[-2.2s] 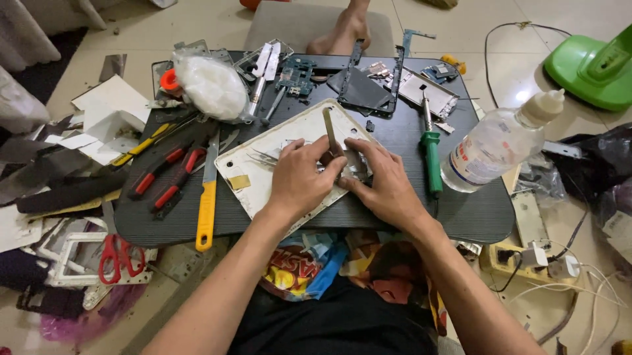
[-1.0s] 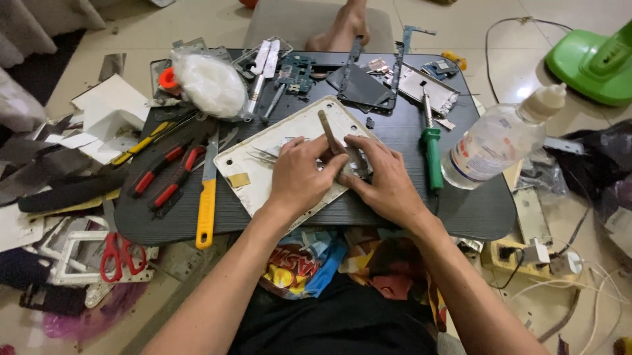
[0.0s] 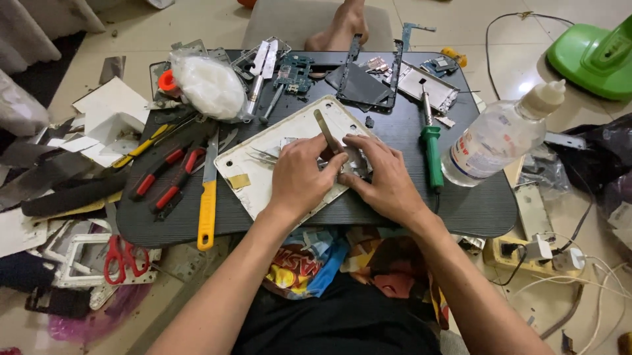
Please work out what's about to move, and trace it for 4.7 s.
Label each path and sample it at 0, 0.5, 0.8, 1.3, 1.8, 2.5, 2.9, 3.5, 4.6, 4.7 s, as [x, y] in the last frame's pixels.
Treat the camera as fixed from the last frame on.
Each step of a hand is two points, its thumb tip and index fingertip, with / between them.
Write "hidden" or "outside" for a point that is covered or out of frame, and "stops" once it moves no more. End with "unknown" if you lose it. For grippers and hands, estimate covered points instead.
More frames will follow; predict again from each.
flat metal tweezers: [327, 133] [325, 137] [326, 136] [324, 137] [324, 139] [323, 137] [324, 137] [325, 136] [282, 108] [288, 122]
left hand: [344, 157]/[336, 157] [345, 158]/[341, 159] [344, 156]/[339, 158] [346, 159]/[339, 157] [344, 155]/[339, 159] [344, 158]/[339, 159] [345, 159]/[338, 160] [343, 161]/[337, 161] [320, 125]/[313, 126] [323, 139]/[317, 138]
right hand: [339, 178]/[343, 139] [340, 179]/[341, 143] [338, 178]/[339, 144] [340, 178]/[340, 145] [340, 179]/[342, 146] [339, 179]/[339, 145] [340, 180]/[340, 145] [336, 180]/[339, 144] [336, 176]/[360, 129] [336, 179]/[362, 131]

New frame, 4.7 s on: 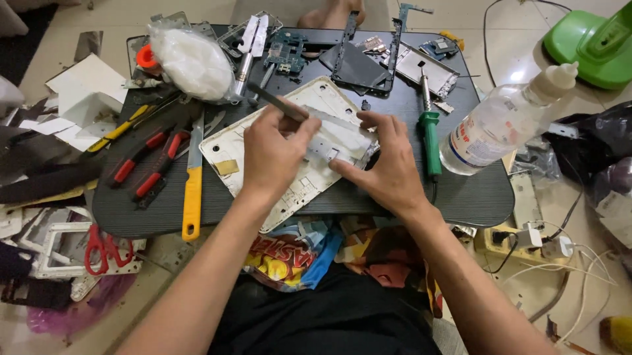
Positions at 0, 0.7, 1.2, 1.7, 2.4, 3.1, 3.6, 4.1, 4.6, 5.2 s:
flat metal tweezers: [280, 104] [290, 140] [295, 142] [270, 129] [280, 130] [287, 136] [288, 131] [289, 134] [287, 137] [283, 130]
silver metal phone midframe: [336, 139] [334, 137] [333, 133] [335, 119] [343, 119] [333, 122] stops
left hand: [318, 122]/[311, 122] [330, 149]/[321, 148] [331, 144]/[324, 149] [312, 123]/[299, 123] [315, 126]/[312, 125] [322, 132]/[314, 126] [318, 129]/[312, 124] [318, 124]/[312, 119] [318, 125]/[315, 121] [308, 121]/[311, 120]
right hand: [331, 166]/[358, 115] [329, 160]/[357, 119] [330, 156]/[360, 122] [364, 127]/[368, 142] [358, 135]/[368, 138] [348, 140]/[351, 142] [348, 140]/[355, 142] stops

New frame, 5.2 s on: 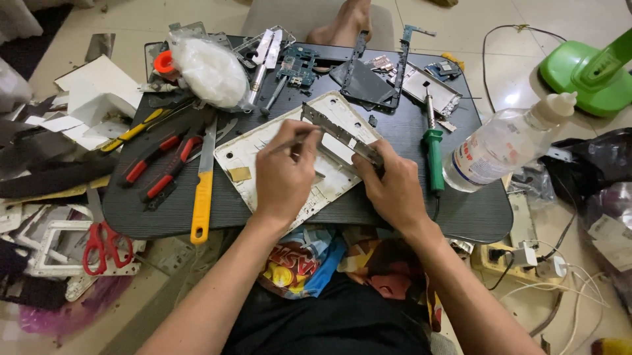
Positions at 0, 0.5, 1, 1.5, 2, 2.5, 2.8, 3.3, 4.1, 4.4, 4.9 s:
flat metal tweezers: [294, 141] [302, 143] [302, 143] [309, 145] [298, 141] [300, 139] [301, 141] [307, 159] [297, 149] stops
left hand: [319, 134]/[321, 132] [327, 146]/[324, 144] [322, 145]/[319, 143] [331, 151]/[328, 150] [328, 143]/[320, 143] [328, 143]/[320, 144] [322, 145]/[320, 144] [332, 157]/[329, 156] [327, 146]/[320, 141] [324, 147]/[314, 143] [325, 148]/[317, 146]
right hand: [356, 156]/[362, 159] [364, 151]/[370, 154] [363, 150]/[370, 152] [361, 152]/[372, 154] [361, 151]/[375, 143] [349, 162]/[375, 128] [352, 159]/[363, 152] [355, 153]/[371, 154] stops

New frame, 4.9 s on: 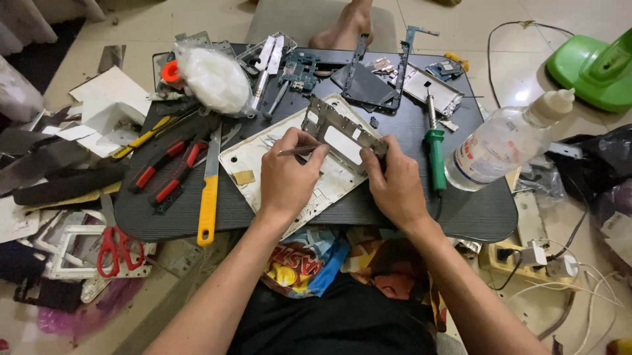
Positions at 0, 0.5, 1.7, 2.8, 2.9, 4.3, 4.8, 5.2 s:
flat metal tweezers: [300, 150] [303, 152] [302, 150] [297, 146] [298, 148] [298, 146] [281, 145] [283, 145]
silver metal phone midframe: [344, 136] [345, 137] [345, 137] [344, 137] [345, 137] [347, 137] [362, 141] [351, 151]
left hand: [326, 150]/[318, 148] [324, 151]/[321, 150] [326, 148]/[323, 150] [319, 145]/[317, 147] [318, 145]/[315, 147] [318, 142]/[316, 145] [305, 142]/[300, 142] [301, 142]/[297, 143]
right hand: [362, 147]/[372, 157] [363, 150]/[373, 160] [363, 149]/[374, 160] [363, 147]/[374, 159] [362, 149]/[374, 159] [363, 148]/[375, 157] [398, 138]/[400, 123] [374, 148]/[395, 127]

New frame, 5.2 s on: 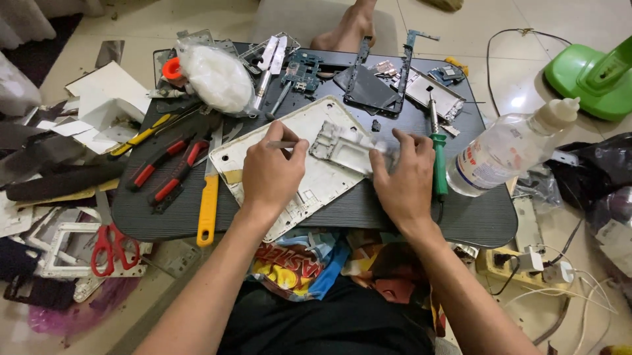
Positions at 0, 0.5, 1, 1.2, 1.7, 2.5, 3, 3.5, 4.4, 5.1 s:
flat metal tweezers: [283, 145] [276, 141] [289, 149] [292, 150] [302, 151] [323, 132] [329, 117] [324, 128] stops
left hand: [302, 142]/[297, 143] [288, 136]/[284, 133] [318, 151]/[311, 151] [318, 154]/[312, 156] [323, 155]/[320, 156] [337, 145]/[330, 147] [334, 144]/[326, 140] [339, 151]/[330, 149] [338, 145]/[331, 155] [336, 147]/[330, 154]
right hand: [374, 150]/[396, 130] [321, 171]/[349, 137] [342, 170]/[351, 146] [335, 170]/[349, 139] [333, 172]/[347, 141] [332, 175]/[343, 143] [329, 176]/[342, 145] [332, 177]/[342, 144] stops

